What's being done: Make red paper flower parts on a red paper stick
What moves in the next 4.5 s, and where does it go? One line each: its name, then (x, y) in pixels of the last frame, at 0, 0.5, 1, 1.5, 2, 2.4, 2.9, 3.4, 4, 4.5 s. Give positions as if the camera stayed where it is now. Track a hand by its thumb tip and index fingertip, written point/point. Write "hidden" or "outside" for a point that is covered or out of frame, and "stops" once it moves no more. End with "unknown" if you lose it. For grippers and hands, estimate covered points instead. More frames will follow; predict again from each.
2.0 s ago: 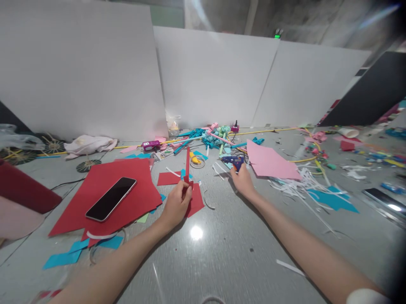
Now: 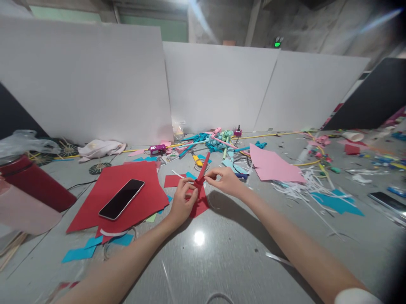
left hand: (197, 189)/(197, 193) (196, 189)/(197, 194) (196, 189)/(196, 195) (195, 189)/(195, 194) (195, 188)/(197, 192) (195, 188)/(197, 190) (189, 189)/(196, 191) (200, 201)/(204, 206) (204, 204)/(203, 206) (198, 205)/(201, 206)
right hand: (206, 178)/(206, 181) (201, 185)/(201, 188) (200, 187)/(201, 189) (199, 190)/(198, 191) (199, 192)/(196, 190) (199, 193)/(195, 190) (194, 233)/(196, 230) (189, 255)/(197, 245) (190, 254)/(196, 244) (195, 231)/(196, 229)

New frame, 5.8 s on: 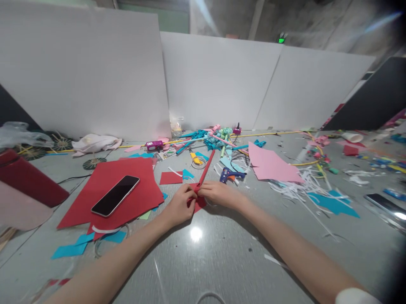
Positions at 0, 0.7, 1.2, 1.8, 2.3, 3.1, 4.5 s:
left hand: (196, 199)/(198, 202) (196, 196)/(197, 201) (196, 196)/(198, 201) (197, 199)/(200, 202) (194, 190)/(195, 193) (195, 188)/(195, 190) (194, 185)/(193, 194)
right hand: (204, 196)/(200, 198) (203, 196)/(198, 197) (201, 196)/(200, 197) (201, 196)/(198, 196) (198, 190)/(198, 188) (197, 188)/(196, 190) (198, 189)/(194, 189)

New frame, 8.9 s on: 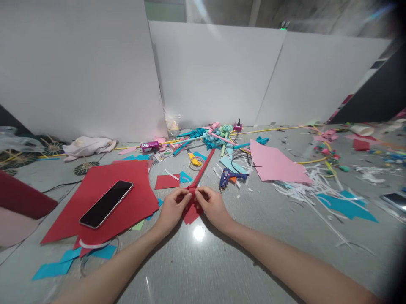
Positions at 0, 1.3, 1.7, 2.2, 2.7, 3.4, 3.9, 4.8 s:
small red paper rectangle: (192, 211) (190, 200) (190, 197) (186, 192) (188, 195) stops
thin white tape roll: hidden hidden hidden hidden hidden hidden outside (194, 193)
left hand: (192, 194)/(192, 196) (177, 186)/(176, 187) (177, 186)/(176, 188) (173, 186)/(168, 181) (166, 184)/(171, 185) (179, 185)/(176, 192) (180, 185)/(177, 191) (183, 189)/(189, 193)
right hand: (196, 192)/(193, 195) (187, 206)/(193, 188) (193, 203)/(192, 190) (199, 199)/(195, 188) (202, 193)/(196, 188) (176, 291)/(182, 285) outside/(187, 300) (204, 187)/(202, 182)

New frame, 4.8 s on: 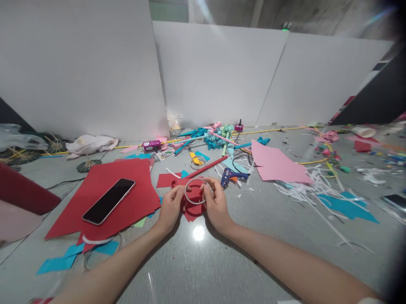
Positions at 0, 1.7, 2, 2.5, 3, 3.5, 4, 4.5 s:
small red paper rectangle: (192, 191) (196, 201) (190, 194) (190, 189) (184, 181) (184, 187) (185, 188) (188, 195)
thin white tape roll: (196, 191) (188, 208) (191, 211) (196, 202) (200, 190) (200, 189) (196, 190) (198, 195)
left hand: (185, 188)/(191, 191) (194, 197)/(195, 198) (192, 195)/(193, 188) (186, 192)/(184, 180) (182, 188)/(180, 177) (184, 190)/(188, 184) (185, 190)/(188, 184) (186, 192)/(189, 190)
right hand: (206, 186)/(204, 181) (194, 199)/(189, 192) (195, 202)/(197, 202) (199, 198)/(202, 198) (198, 197)/(196, 188) (197, 197)/(191, 188) stops

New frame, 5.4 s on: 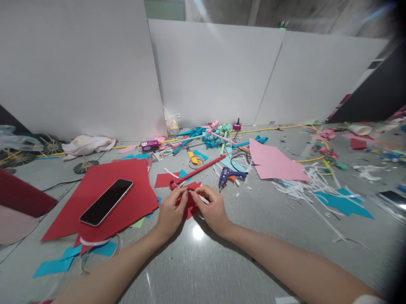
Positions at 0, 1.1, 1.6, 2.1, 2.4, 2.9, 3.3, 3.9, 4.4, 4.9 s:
small red paper rectangle: (190, 201) (190, 201) (191, 204) (190, 204) (189, 203) (194, 206) (196, 206) (198, 208) stops
thin white tape roll: (200, 198) (201, 198) (201, 200) (198, 199) (197, 202) (223, 213) (225, 205) stops
left hand: (187, 193)/(190, 191) (190, 196)/(193, 196) (189, 195)/(192, 197) (185, 193)/(187, 198) (181, 192)/(181, 200) (180, 193)/(181, 201) (181, 194)/(182, 201) (182, 197)/(182, 204) stops
right hand: (194, 194)/(193, 197) (194, 193)/(193, 196) (193, 194)/(192, 198) (192, 196)/(187, 197) (191, 201)/(186, 192) (218, 211)/(213, 206) (218, 202)/(217, 197) (219, 201)/(214, 198) stops

